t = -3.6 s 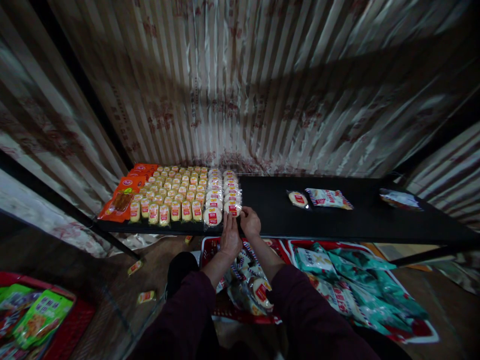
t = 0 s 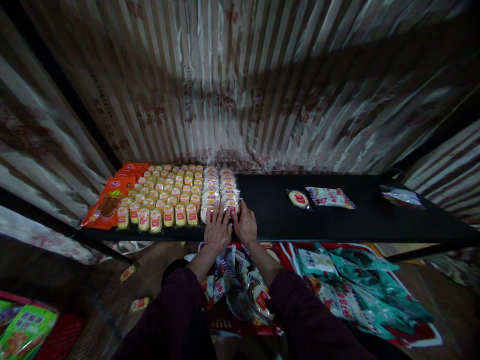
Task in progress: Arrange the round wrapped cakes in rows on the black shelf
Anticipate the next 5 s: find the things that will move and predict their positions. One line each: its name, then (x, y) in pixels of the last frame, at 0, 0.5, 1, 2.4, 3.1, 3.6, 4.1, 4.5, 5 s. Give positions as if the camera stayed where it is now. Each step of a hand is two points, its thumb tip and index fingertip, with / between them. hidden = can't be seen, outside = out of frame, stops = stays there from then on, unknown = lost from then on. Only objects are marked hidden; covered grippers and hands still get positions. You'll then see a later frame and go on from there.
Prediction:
round wrapped cake with red label: (261, 299) (261, 299) (261, 299) (261, 299) (259, 297) (258, 296) (247, 284) (249, 283) (247, 275)
left hand: (231, 225)/(230, 209) (231, 225)/(231, 209) (231, 225)/(231, 208) (249, 294)/(254, 274) (257, 311)/(255, 289) (252, 307)/(255, 293) (238, 283)/(239, 276) (240, 282)/(240, 278) (238, 274)/(239, 271)
right hand: (235, 212)/(242, 201) (234, 212)/(242, 201) (234, 211)/(241, 202) (259, 257)/(255, 242) (269, 296)/(268, 283) (272, 297)/(264, 284) (262, 288)/(258, 277) (260, 277)/(260, 266) (257, 274)/(257, 268)

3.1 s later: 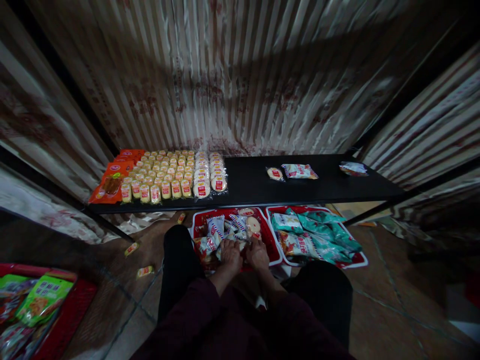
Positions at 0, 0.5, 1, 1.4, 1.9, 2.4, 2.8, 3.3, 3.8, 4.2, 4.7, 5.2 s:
round wrapped cake with red label: (243, 249) (242, 247) (233, 239) (235, 237) (233, 232) (233, 229) (233, 228) (236, 226) (228, 228) (229, 229) (233, 228) (235, 228)
left hand: (240, 256)/(239, 243) (237, 253)/(239, 244) (226, 239)/(227, 234) (227, 237)/(227, 234) (226, 230)/(227, 229) unknown
right hand: (250, 246)/(250, 238) (252, 246)/(246, 239) (244, 239)/(242, 233) (242, 230)/(243, 224) (240, 227)/(240, 225) (238, 230)/(238, 226) (238, 230)/(238, 227) (238, 228)/(235, 228) (239, 231)/(235, 228) (238, 235)/(234, 228) (234, 231)/(233, 225) (242, 229)/(239, 226)

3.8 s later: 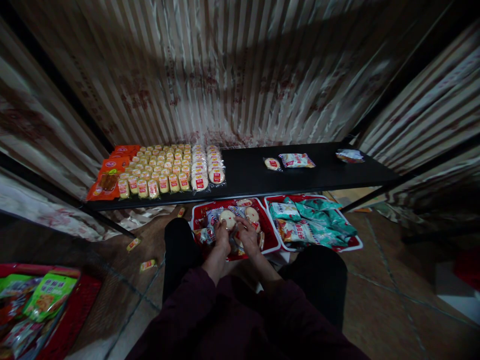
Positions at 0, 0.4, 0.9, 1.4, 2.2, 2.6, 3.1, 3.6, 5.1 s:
round wrapped cake with red label: (227, 219) (229, 220) (232, 219) (235, 219) (234, 214) (232, 209) (230, 206) (228, 202) (220, 181)
left hand: (225, 218)/(227, 218) (226, 218)/(229, 219) (227, 219)/(231, 219) (232, 227)/(228, 218) (227, 222)/(226, 213) (225, 219)/(224, 209) (221, 213)/(222, 209) (219, 209)/(219, 204) (213, 192)/(216, 183)
right hand: (238, 222)/(235, 218) (238, 225)/(234, 219) (233, 221)/(233, 216) (241, 219)/(239, 216) (240, 218)/(238, 215) (238, 214)/(237, 210) (236, 213)/(236, 207) (233, 208)/(234, 202) (226, 187)/(226, 183)

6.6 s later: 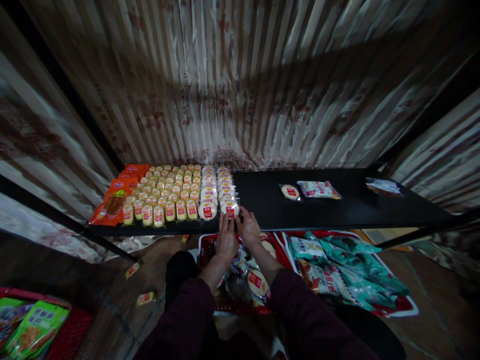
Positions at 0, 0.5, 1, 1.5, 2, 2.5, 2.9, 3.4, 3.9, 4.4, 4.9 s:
left hand: (230, 233)/(235, 218) (231, 237)/(236, 219) (229, 235)/(234, 222) (228, 236)/(234, 223) (229, 240)/(235, 227) (248, 274)/(254, 260) (253, 291)/(254, 277) (250, 292)/(252, 277) (252, 285)/(247, 268) (249, 278)/(244, 264) (245, 271)/(245, 262)
right hand: (237, 217)/(241, 207) (238, 217)/(242, 208) (240, 222)/(239, 212) (240, 223)/(237, 213) (241, 227)/(236, 219) (254, 258)/(248, 246) (261, 279)/(256, 273) (258, 281)/(258, 274) (261, 277)/(260, 271) (261, 271)/(262, 263) (264, 266)/(264, 262)

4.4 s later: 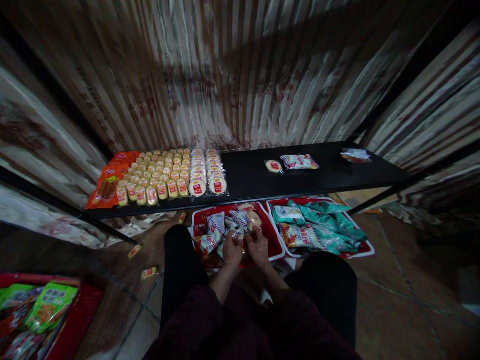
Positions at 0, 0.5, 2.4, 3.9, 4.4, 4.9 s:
round wrapped cake with red label: (243, 238) (243, 240) (236, 225) (235, 222) (232, 223) (224, 225)
left hand: (238, 242)/(234, 231) (235, 236)/(234, 230) (231, 229)/(230, 227) (232, 229)/(230, 223) (226, 220)/(232, 221) unknown

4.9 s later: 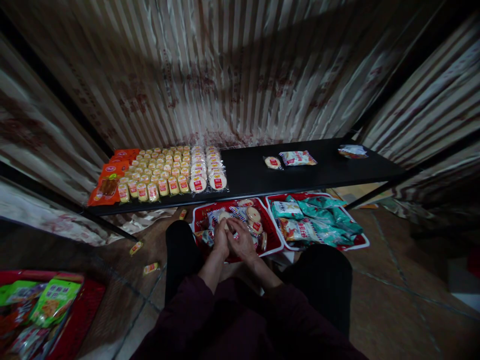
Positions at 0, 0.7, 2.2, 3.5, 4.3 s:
round wrapped cake with red label: (224, 219) (229, 224) (238, 211) (244, 184) (243, 167)
right hand: (229, 231)/(225, 221) (237, 226)/(236, 217) unknown

